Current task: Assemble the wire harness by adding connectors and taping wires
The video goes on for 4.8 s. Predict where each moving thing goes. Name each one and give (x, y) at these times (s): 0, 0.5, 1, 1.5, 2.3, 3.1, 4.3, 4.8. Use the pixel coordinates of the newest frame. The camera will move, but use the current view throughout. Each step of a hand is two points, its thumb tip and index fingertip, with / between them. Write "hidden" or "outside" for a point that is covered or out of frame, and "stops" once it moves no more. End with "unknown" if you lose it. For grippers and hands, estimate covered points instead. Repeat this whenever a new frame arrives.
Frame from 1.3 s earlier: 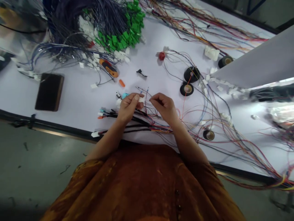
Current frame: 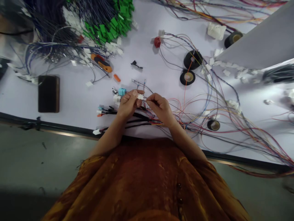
small white connector: (141, 97) (142, 94) (142, 95) (143, 97) (130, 100) (132, 127) (144, 131) (144, 127)
left hand: (136, 89)/(143, 94) (140, 93)/(143, 90) (139, 94)/(143, 91) (141, 96)/(145, 92) (127, 98)/(130, 101) (131, 128)/(133, 124) (144, 129)/(146, 132) (144, 129)/(146, 132)
right hand: (147, 101)/(148, 104) (153, 96)/(154, 101) (151, 102)/(151, 106) (152, 103)/(152, 106) (162, 100)/(160, 103) (161, 115)/(158, 110) (163, 111)/(161, 109) (159, 112)/(158, 114)

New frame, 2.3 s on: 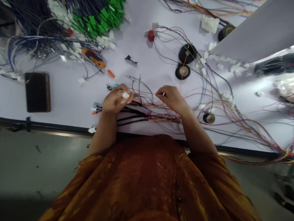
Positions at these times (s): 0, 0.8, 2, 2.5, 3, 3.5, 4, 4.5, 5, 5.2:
small white connector: (125, 95) (127, 122) (141, 126) (141, 123) (138, 132) (127, 110) hidden hidden hidden hidden
left hand: (122, 92)/(125, 96) (127, 123)/(130, 120) (142, 124)/(143, 127) (141, 125)/(144, 128) (137, 130)/(142, 134) (137, 110)/(138, 105) (141, 108)/(142, 107) (141, 105)/(142, 103) (141, 109)/(144, 108) (142, 109)/(143, 109)
right hand: (159, 95)/(156, 98) (158, 110)/(155, 106) (160, 106)/(157, 104) (156, 107)/(155, 109) (153, 111)/(151, 105) (152, 126)/(148, 123) (153, 126)/(148, 122) (162, 125)/(157, 121) (158, 116)/(153, 114) (157, 110)/(153, 106)

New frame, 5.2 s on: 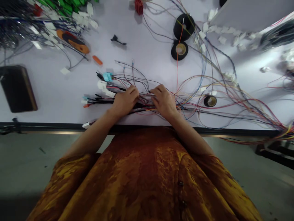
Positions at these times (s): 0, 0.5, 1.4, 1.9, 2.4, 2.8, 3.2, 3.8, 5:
multicolored wire harness with black sleeves: (146, 105) (147, 105) (145, 105) (141, 106) (140, 106) (138, 106) (142, 108) (145, 107) (147, 107)
left hand: (137, 97)/(138, 98) (136, 97)/(135, 99) (136, 102)/(135, 101) (131, 110)/(137, 107) (127, 106)/(130, 104) (122, 105)/(124, 103) (118, 99)/(117, 93) (116, 74)/(111, 68) (143, 113)/(143, 113)
right hand: (154, 97)/(149, 94) (156, 97)/(154, 99) (149, 92)/(149, 93) (146, 95)/(147, 95) (144, 98)/(143, 98) (141, 112)/(141, 105) (142, 130)/(141, 129) (153, 114)/(151, 114) (145, 62)/(147, 66)

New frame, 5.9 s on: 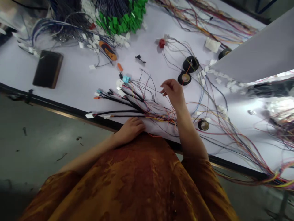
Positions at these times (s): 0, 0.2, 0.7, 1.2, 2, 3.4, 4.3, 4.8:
left hand: (144, 129)/(143, 130) (141, 129)/(141, 128) (137, 118)/(141, 110) (140, 102)/(142, 102) (146, 103)/(145, 104) (142, 102)/(143, 102) (145, 105)/(146, 106) (142, 104)/(141, 104)
right hand: (163, 87)/(163, 87) (154, 107)/(152, 109) (156, 102)/(156, 105) (155, 109)/(154, 111) (152, 105)/(150, 107) (144, 113)/(144, 112) (154, 106)/(151, 105) (150, 107)/(150, 106)

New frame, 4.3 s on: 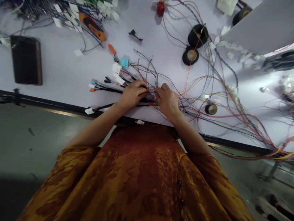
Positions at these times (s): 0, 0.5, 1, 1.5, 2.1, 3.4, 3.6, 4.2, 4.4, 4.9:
small white connector: (140, 122) (140, 122) (140, 122) (140, 122) (140, 124) (142, 74) (143, 75) (146, 80) (141, 74) (146, 74)
left hand: (147, 93)/(149, 94) (145, 93)/(144, 93) (142, 93)/(146, 87) (139, 93)/(148, 85) (139, 123)/(138, 124) (140, 75)/(143, 73) (142, 77)/(145, 75) (144, 80)/(145, 81) (140, 74)/(140, 75) (146, 73)/(143, 74)
right hand: (158, 94)/(155, 93) (154, 95)/(153, 94) (141, 103)/(137, 101) (145, 97)/(142, 98) (161, 78)/(161, 80) (151, 78)/(151, 84) (151, 79)/(151, 84) (153, 82)/(153, 87) (195, 76)/(190, 78) (206, 93)/(207, 94)

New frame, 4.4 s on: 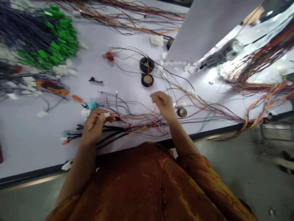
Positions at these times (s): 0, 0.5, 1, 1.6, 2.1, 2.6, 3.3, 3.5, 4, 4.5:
small white connector: (107, 115) (111, 113) (110, 114) (106, 114) (99, 116) (99, 115) (101, 116) (103, 117) (99, 115) hidden
multicolored wire harness with black sleeves: (128, 128) (129, 129) (129, 129) (128, 130) (120, 132) (122, 132) (121, 132) (122, 131) (120, 132) (125, 129)
left hand: (106, 114)/(107, 113) (111, 112)/(110, 112) (110, 113)/(110, 112) (105, 114)/(106, 112) (97, 116)/(102, 114) (97, 116)/(102, 113) (99, 116)/(105, 113) (102, 117)/(107, 114) (99, 116)/(104, 113) (101, 106)/(92, 100)
right hand: (153, 98)/(151, 100) (171, 102)/(172, 103) (182, 96)/(177, 99) (173, 89)/(167, 89) (88, 110)/(92, 114) (113, 112)/(114, 115) (113, 114)/(116, 118) (110, 114)/(114, 118) (111, 119)/(115, 118) (101, 97)/(103, 99)

